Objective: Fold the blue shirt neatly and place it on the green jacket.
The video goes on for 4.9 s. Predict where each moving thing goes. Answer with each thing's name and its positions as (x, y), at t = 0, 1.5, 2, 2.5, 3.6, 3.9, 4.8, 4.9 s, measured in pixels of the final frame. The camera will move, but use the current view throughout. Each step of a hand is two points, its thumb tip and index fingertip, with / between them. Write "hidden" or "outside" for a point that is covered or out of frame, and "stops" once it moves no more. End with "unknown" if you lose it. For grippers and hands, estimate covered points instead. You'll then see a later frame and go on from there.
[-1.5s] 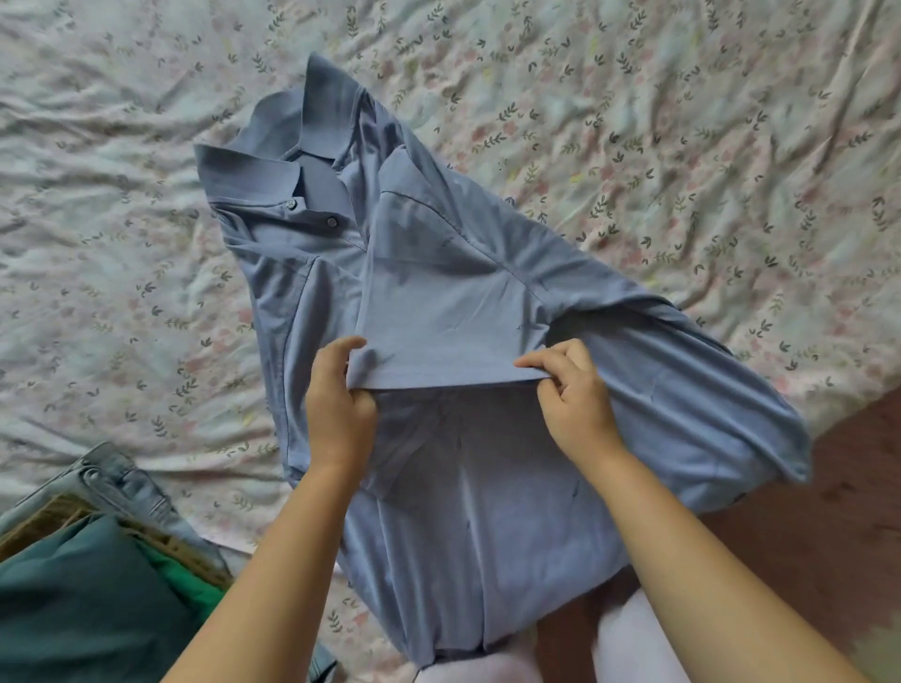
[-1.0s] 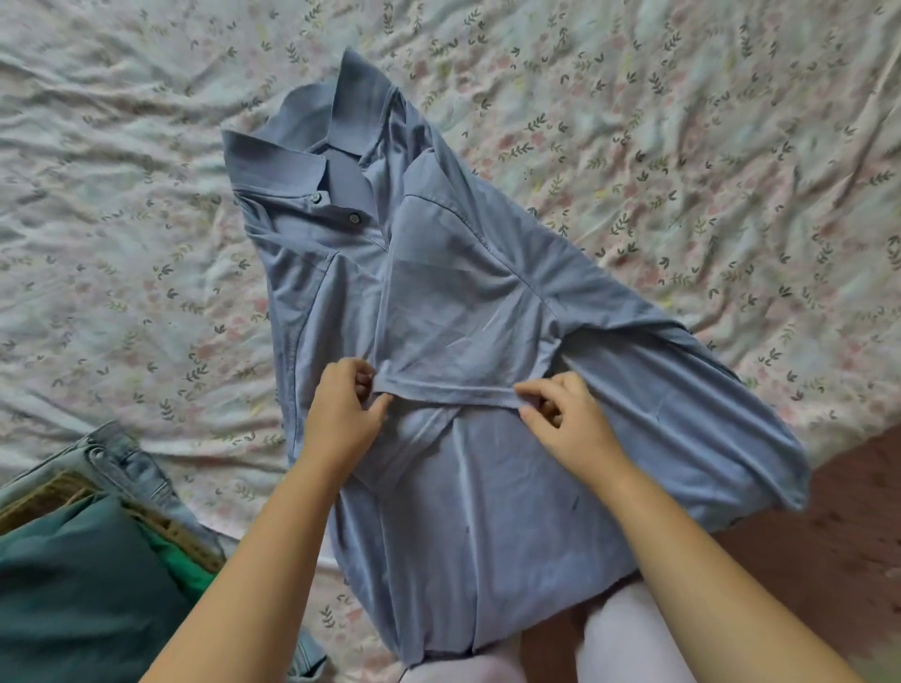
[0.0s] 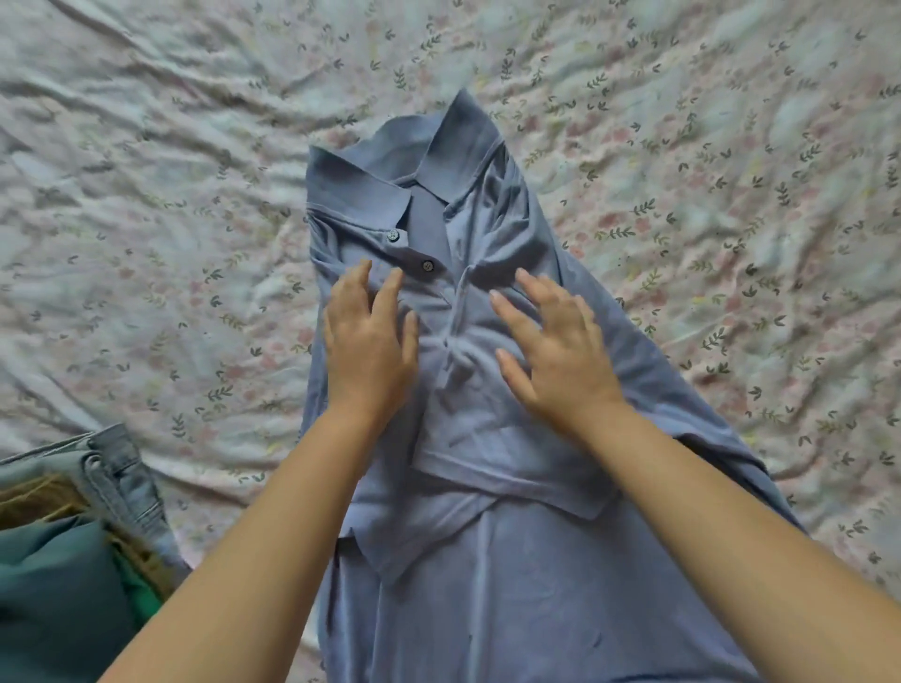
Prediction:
light blue polo shirt: (472, 437) (567, 603) (538, 565) (548, 568) (535, 514) (539, 531) (512, 459) (509, 445)
left hand: (408, 313)/(392, 285) (387, 509)/(390, 508) (432, 544)/(421, 519) (430, 444)/(391, 406) (384, 365)/(374, 354) (365, 391)/(357, 397) (324, 481)/(333, 465) (372, 537)/(379, 526)
right hand: (499, 348)/(500, 299) (647, 456)/(649, 462) (614, 490)/(612, 445) (577, 364)/(585, 354) (526, 328)/(521, 297) (573, 324)/(567, 314) (675, 353)/(634, 340) (672, 428)/(632, 419)

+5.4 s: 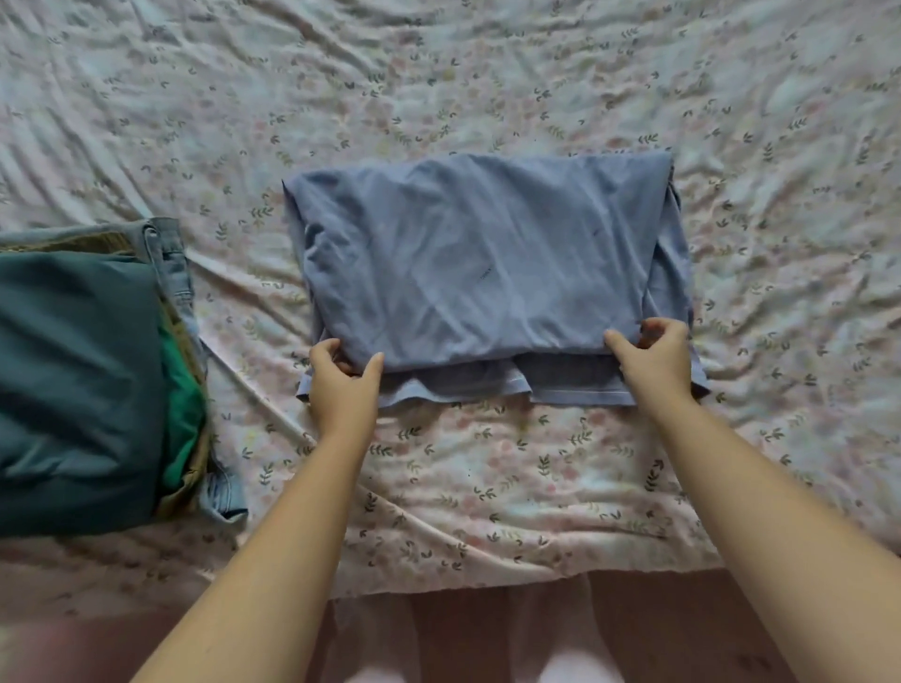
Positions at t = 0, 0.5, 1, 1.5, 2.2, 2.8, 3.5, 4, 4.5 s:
light blue polo shirt: (493, 279) (497, 297) (492, 292) (489, 301) (427, 282) (368, 285) (377, 298) (392, 292) (397, 294)
left hand: (375, 349)/(340, 340) (357, 411)/(342, 406) (436, 291)/(423, 254) (520, 317)/(512, 280) (356, 372)/(342, 346) (307, 355)/(285, 331) (294, 305)/(275, 298) (313, 275)/(293, 218) (327, 237)/(310, 196)
right hand: (606, 328)/(639, 323) (626, 387)/(645, 372) (472, 296)/(480, 256) (631, 313)/(681, 267) (503, 281)/(506, 192) (364, 303)/(368, 257) (410, 251)/(432, 222) (480, 282)/(473, 284) (464, 188)/(469, 204)

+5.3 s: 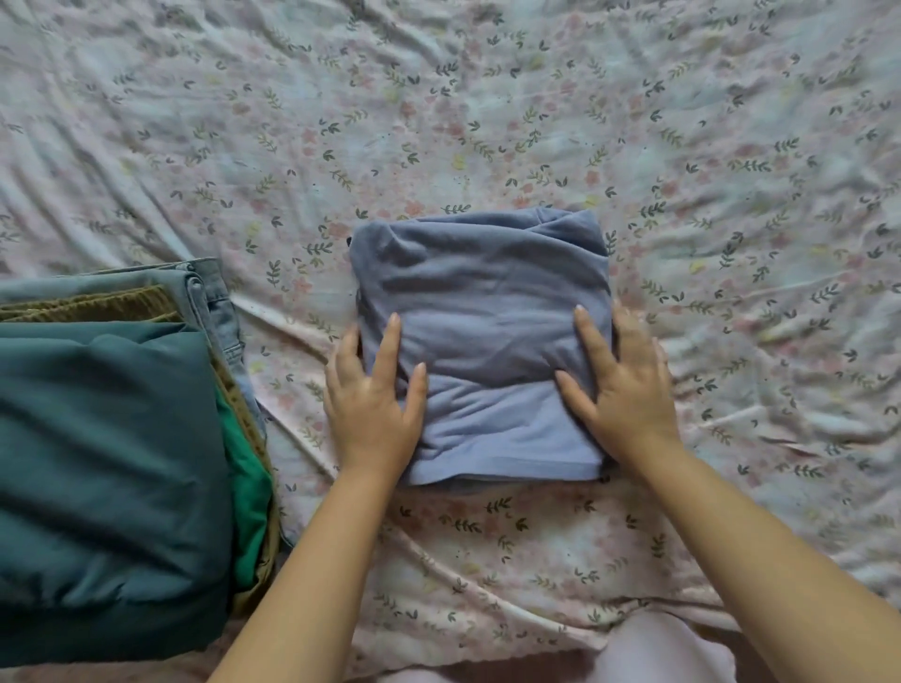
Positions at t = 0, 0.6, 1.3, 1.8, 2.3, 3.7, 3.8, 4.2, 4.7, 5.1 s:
light blue polo shirt: (486, 349) (503, 397) outside outside outside (50, 466) (49, 465) (70, 458) outside hidden
stack of folded clothes with green jacket: (113, 472) (113, 472) (113, 472) (113, 472) (113, 472) (5, 611) outside (13, 602) outside hidden
left hand: (420, 360)/(395, 312) (437, 381)/(417, 308) outside outside outside outside outside outside outside unknown
right hand: (557, 366)/(578, 304) (565, 401)/(565, 320) outside outside (66, 500)/(90, 410) (135, 461)/(158, 381) (135, 461)/(145, 381) (148, 444)/(185, 369) outside unknown

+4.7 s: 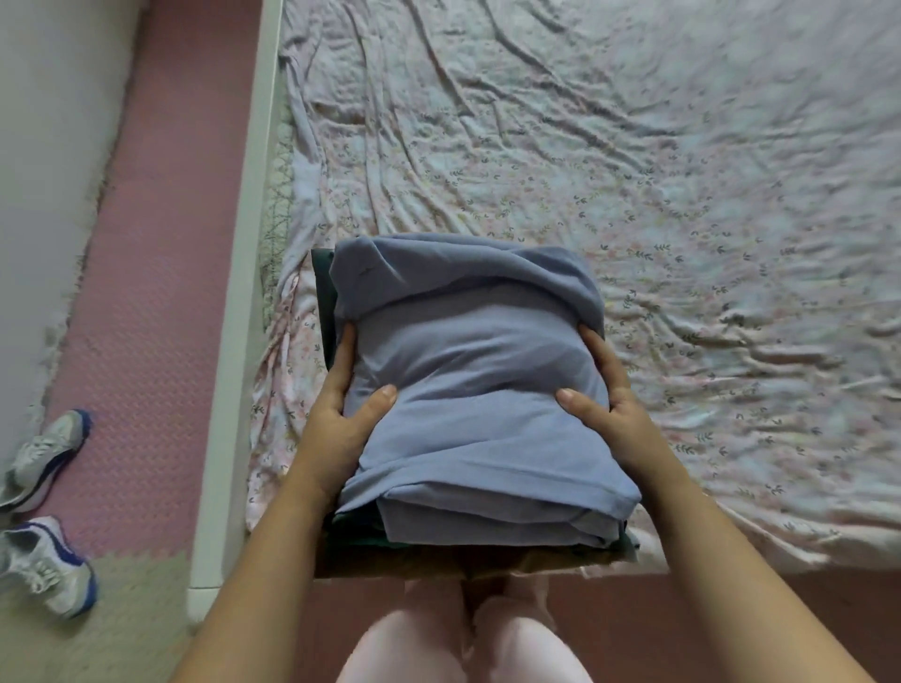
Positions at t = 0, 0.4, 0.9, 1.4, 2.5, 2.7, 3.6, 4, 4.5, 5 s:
light blue polo shirt: (476, 390) (597, 444) hidden hidden outside outside outside outside outside outside
stack of folded clothes with green jacket: (465, 559) outside hidden hidden hidden outside outside outside outside outside
left hand: (390, 379)/(354, 313) (297, 451)/(67, 201) unknown
right hand: (549, 390)/(580, 323) (853, 434)/outside unknown

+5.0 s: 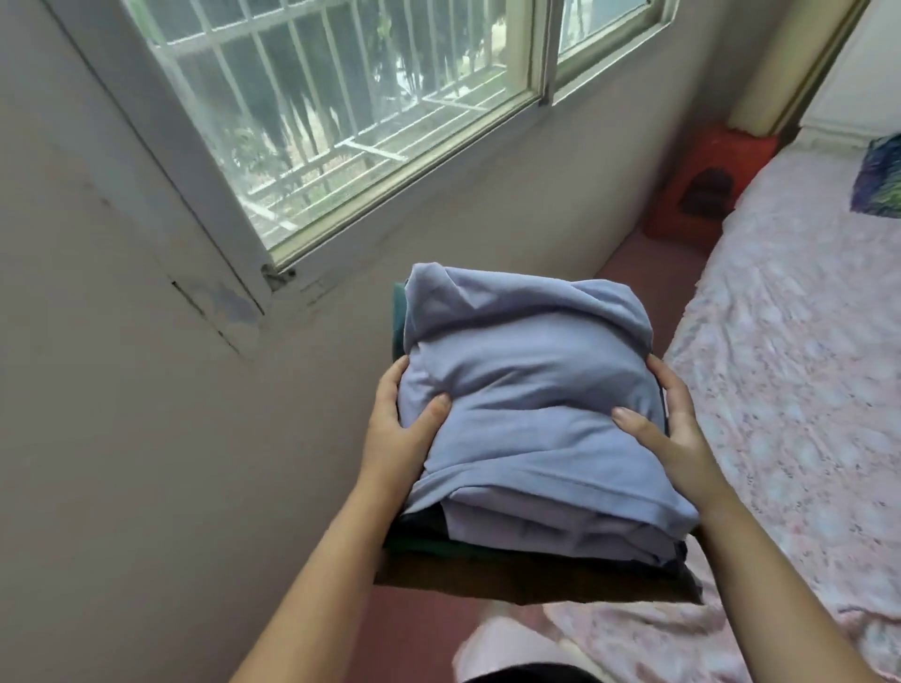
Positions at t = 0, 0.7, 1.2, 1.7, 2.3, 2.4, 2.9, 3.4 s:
light blue polo shirt: (535, 411) (648, 203) (745, 150) (817, 94) (839, 43) (844, 44) (853, 82) (842, 131)
stack of folded clothes with green jacket: (532, 577) (590, 270) (689, 193) (772, 127) (803, 66) (812, 66) (830, 98) (825, 147)
left hand: (445, 390)/(413, 349) (600, 172)/(600, 149) (705, 124)/(706, 108) (778, 75)/(777, 63) (816, 25)/(810, 23) (821, 34)/(817, 25) (826, 78)/(817, 73) (819, 130)/(806, 126)
right hand: (618, 412)/(642, 347) (713, 212)/(764, 191) (799, 157)/(846, 140) (866, 99)/outside (871, 47)/outside (878, 41)/outside (884, 78)/outside (869, 128)/(889, 121)

